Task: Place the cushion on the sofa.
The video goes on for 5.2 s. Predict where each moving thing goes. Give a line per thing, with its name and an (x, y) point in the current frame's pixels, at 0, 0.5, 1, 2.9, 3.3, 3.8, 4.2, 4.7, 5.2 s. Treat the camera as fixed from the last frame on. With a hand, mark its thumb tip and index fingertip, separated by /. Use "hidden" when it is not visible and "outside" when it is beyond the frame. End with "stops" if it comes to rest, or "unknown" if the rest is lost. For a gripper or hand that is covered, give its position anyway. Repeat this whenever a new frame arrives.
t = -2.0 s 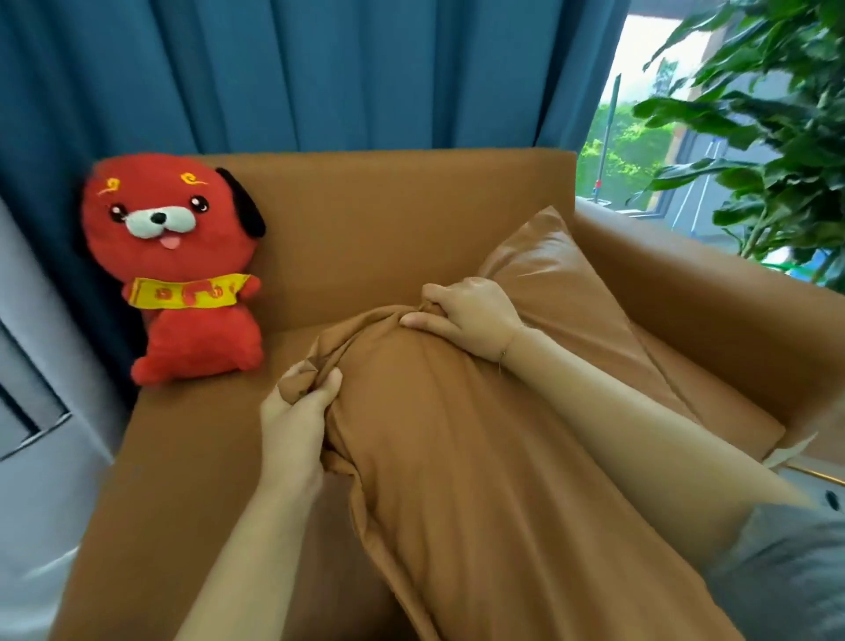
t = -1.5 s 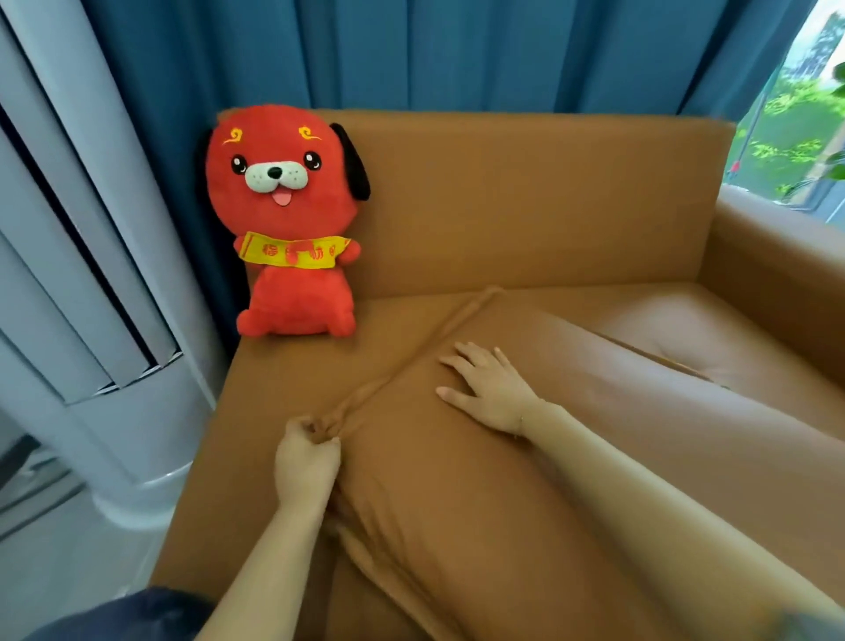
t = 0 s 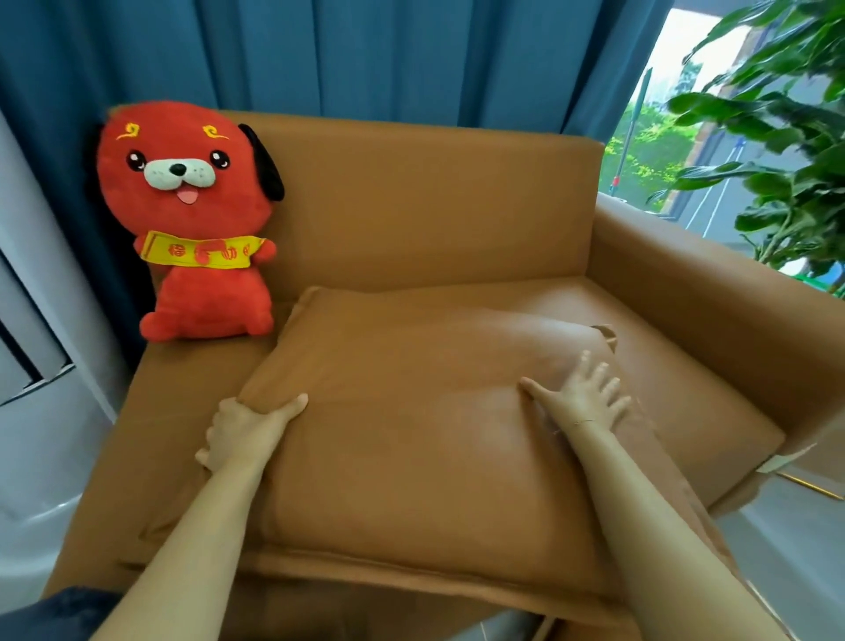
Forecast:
large brown fabric cushion: (429, 443) (427, 316) (425, 200) (446, 194) (438, 207) (412, 197) (416, 211) stops

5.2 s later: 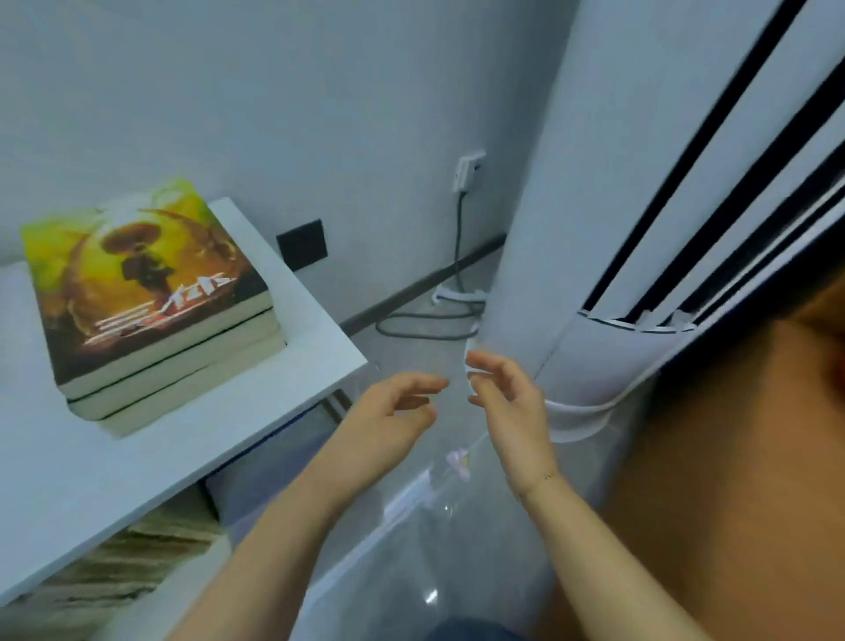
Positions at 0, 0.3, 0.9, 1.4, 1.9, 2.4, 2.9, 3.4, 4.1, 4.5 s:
left hand: (433, 400)/(449, 375) (391, 380)/(414, 357) (532, 145)/(584, 178) unknown
right hand: (475, 380)/(464, 357) (461, 357)/(450, 334) outside/(780, 236) unknown

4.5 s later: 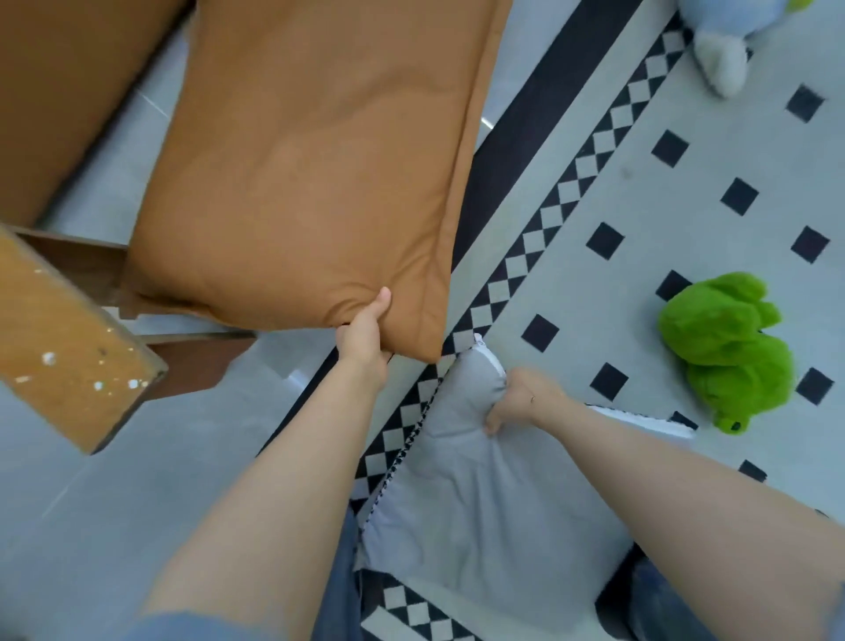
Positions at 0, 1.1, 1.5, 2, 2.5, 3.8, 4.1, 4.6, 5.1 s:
flat orange-brown cushion: (317, 152) (470, 208) hidden hidden hidden outside outside outside outside
houndstooth pillow with gray back: (495, 496) hidden hidden hidden hidden outside outside hidden hidden

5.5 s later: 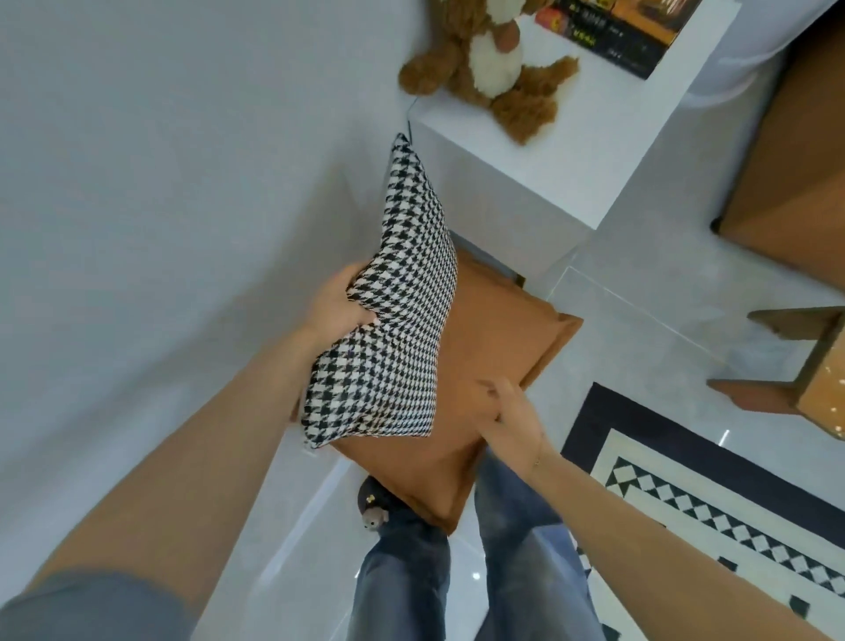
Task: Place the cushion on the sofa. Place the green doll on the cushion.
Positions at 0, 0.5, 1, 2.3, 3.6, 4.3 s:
houndstooth pillow with gray back: (393, 324) (360, 323) (349, 304) (320, 292) stops
left hand: (376, 319)/(374, 267) (337, 296)/(323, 286) (347, 302)/(324, 265) outside outside outside
right hand: (482, 415)/(475, 377) (493, 366)/(486, 353) (497, 360)/(482, 350) outside outside outside

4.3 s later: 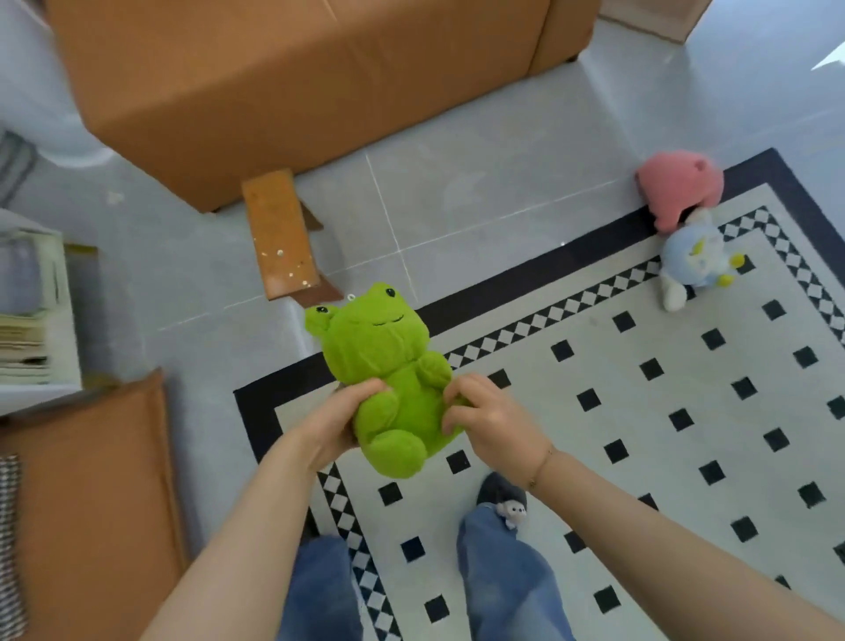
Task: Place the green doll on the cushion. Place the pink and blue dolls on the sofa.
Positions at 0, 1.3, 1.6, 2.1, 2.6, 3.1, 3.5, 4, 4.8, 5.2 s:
green frog plush: (387, 377) outside outside outside outside outside outside hidden hidden hidden
left hand: (399, 387)/(401, 377) outside outside outside outside outside (262, 358)/(283, 341) (664, 196)/(686, 182) (830, 48)/(835, 47) (788, 102)/(774, 105)
right hand: (478, 407)/(450, 424) outside outside (10, 492)/(18, 478) outside (19, 423)/(25, 409) (362, 366)/(349, 349) (802, 254)/(775, 241) outside (837, 131)/(820, 137)

